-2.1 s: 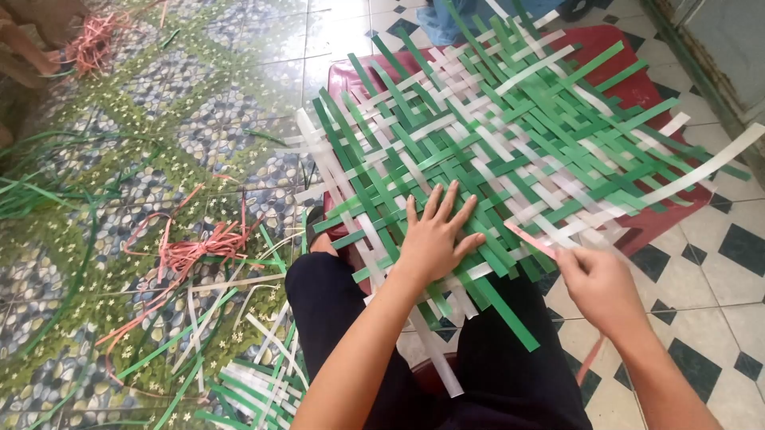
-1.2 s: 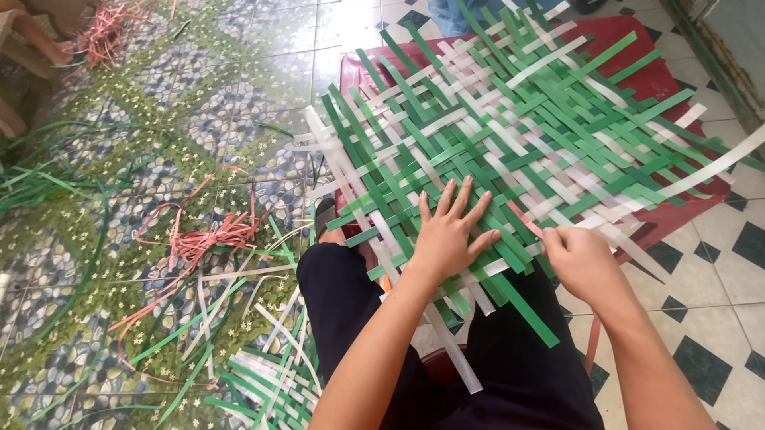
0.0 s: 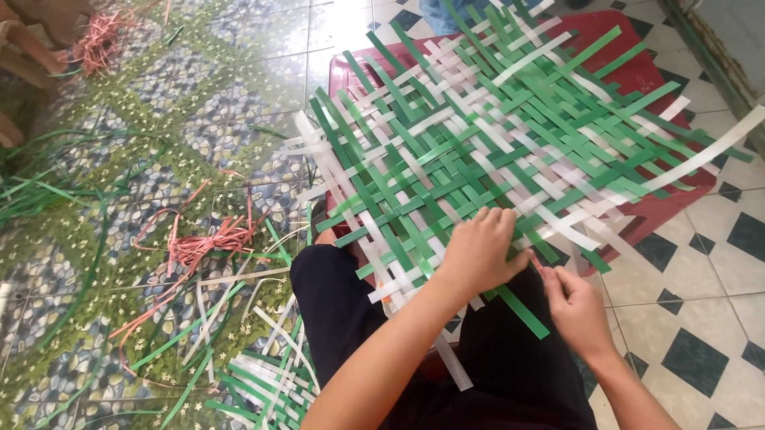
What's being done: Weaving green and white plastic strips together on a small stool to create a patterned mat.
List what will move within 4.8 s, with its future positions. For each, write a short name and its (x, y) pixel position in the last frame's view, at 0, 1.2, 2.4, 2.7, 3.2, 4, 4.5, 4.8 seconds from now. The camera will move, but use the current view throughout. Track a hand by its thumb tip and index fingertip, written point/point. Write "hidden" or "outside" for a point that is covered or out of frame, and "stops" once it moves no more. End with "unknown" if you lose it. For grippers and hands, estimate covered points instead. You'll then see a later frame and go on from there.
long pink plastic strip: (540, 270) (534, 263) (502, 222) (504, 200) (555, 253) (529, 246) (510, 211) (500, 206)
left hand: (531, 253)/(507, 230) (507, 242)/(505, 231) (458, 129)/(455, 126) (504, 115)/(506, 110) (476, 203)/(472, 183) (478, 205)/(475, 182) (479, 205)/(469, 180) (475, 203)/(468, 177)
right hand: (544, 273)/(553, 304) (537, 264)/(533, 283) (538, 225)/(538, 207) (506, 128)/(495, 159) (508, 204)/(526, 233) (489, 206)/(503, 222) (501, 203)/(524, 231) (510, 213)/(523, 237)

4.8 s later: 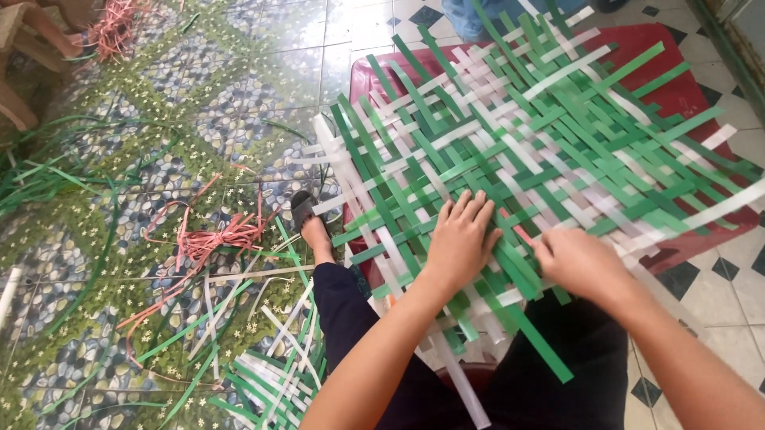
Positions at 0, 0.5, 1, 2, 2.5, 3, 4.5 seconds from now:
long pink plastic strip: (526, 236) (506, 205) (529, 242) (522, 242) (533, 255) (534, 254) (549, 268)
green and white woven mat: (514, 177) (520, 163) (521, 163) (499, 171) stops
left hand: (499, 230)/(492, 203) (496, 208)/(493, 192) (488, 185)/(487, 184) (478, 152)/(468, 146) (487, 169)/(480, 167) (485, 164)/(483, 166) (481, 161)/(481, 166)
right hand: (537, 246)/(549, 272) (515, 228)/(537, 251) (514, 227)/(534, 246) (516, 233)/(536, 240) (521, 246)/(532, 236) (665, 299)/(654, 306) (570, 303)/(563, 305)

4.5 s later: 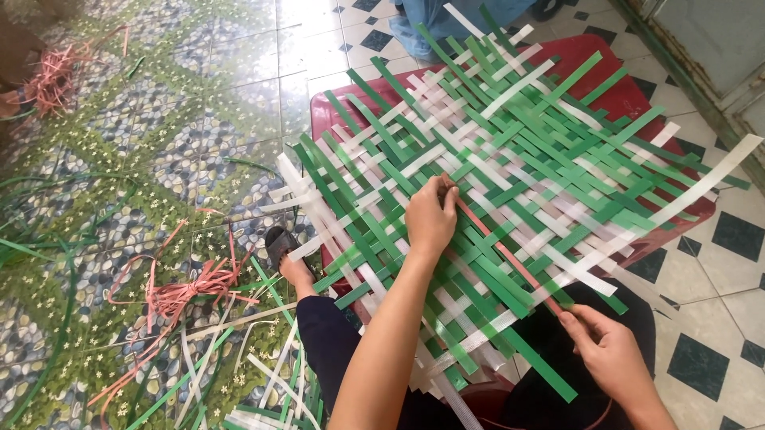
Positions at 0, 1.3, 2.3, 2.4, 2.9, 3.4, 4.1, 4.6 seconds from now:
long pink plastic strip: (535, 284) (550, 299) (557, 301) (560, 305) (557, 300) (543, 290) (542, 288) (541, 283)
left hand: (453, 188)/(454, 191) (442, 184)/(444, 189) (443, 184)/(443, 192) (442, 184)/(441, 192) (445, 179)/(443, 181) (454, 181)/(458, 177) (417, 179)/(429, 172) (414, 178)/(427, 171)
right hand: (562, 316)/(555, 317) (589, 350)/(581, 339) (623, 340)/(605, 343) (591, 340)/(570, 335) (589, 297)/(609, 332) (458, 180)/(468, 180) (470, 195)/(485, 210) (462, 204)/(480, 216)

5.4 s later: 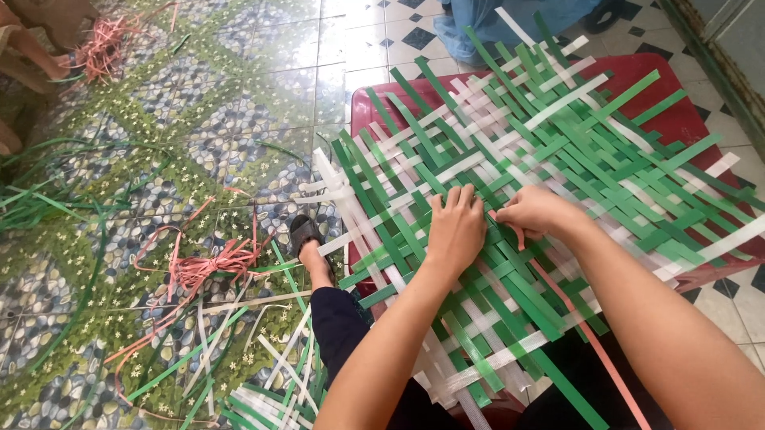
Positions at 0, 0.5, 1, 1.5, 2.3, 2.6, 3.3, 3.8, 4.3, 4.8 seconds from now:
left hand: (477, 220)/(474, 207) (475, 222)/(475, 203) (474, 223)/(476, 204) (475, 224)/(477, 206) (475, 224)/(476, 207) (475, 225)/(476, 208) (473, 223)/(475, 206) (474, 222)/(477, 206) (467, 223)/(467, 193) (469, 220)/(468, 199)

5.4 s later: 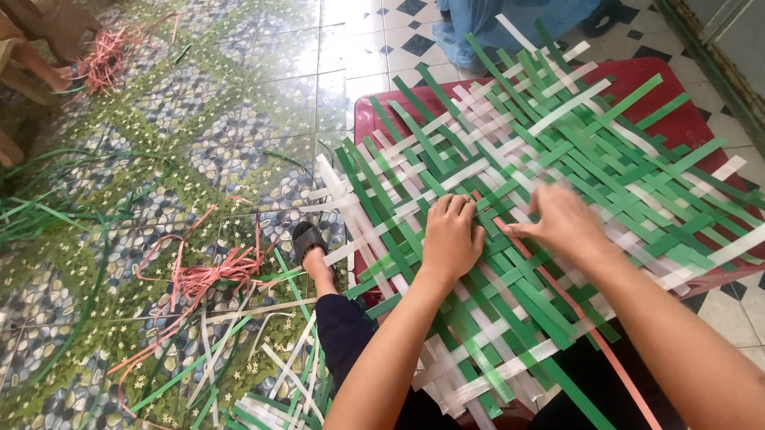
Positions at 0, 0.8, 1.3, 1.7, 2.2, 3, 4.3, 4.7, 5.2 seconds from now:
long pink plastic strip: (570, 303) (577, 311) (571, 306) (571, 306) (555, 296) (560, 299) (548, 283) stops
left hand: (472, 228)/(473, 207) (470, 216)/(472, 208) (473, 203)/(467, 193) (483, 197)/(474, 193) (456, 172)/(456, 179) (469, 140)/(468, 147) (455, 177)/(447, 171) (453, 183)/(443, 170) (453, 171)/(453, 170)
right hand: (504, 233)/(531, 218) (504, 220)/(549, 183) (504, 224)/(550, 183) (500, 226)/(547, 186) (509, 226)/(547, 187) (504, 216)/(541, 188) (468, 175)/(481, 179) (469, 178)/(477, 182) (473, 176)/(468, 165)

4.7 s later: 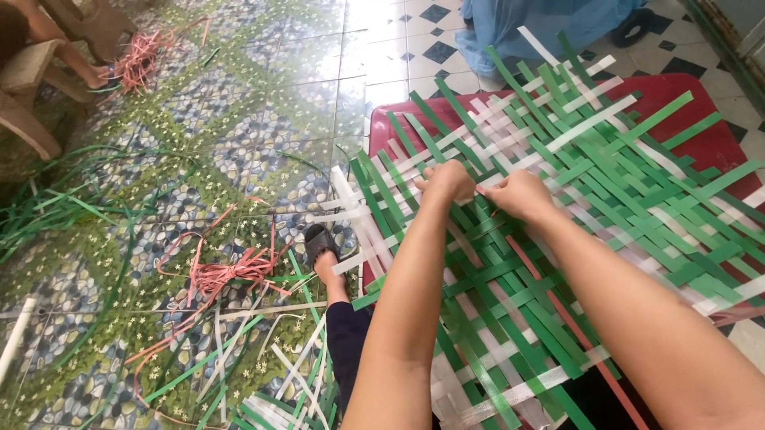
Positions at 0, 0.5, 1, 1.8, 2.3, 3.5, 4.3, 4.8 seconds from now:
right hand: (480, 192)/(488, 196) (484, 190)/(479, 179) (488, 200)/(481, 190) (487, 198)/(482, 200) (489, 178)/(489, 204) (468, 182)/(482, 207) (472, 197)/(484, 204) (471, 197)/(483, 199)

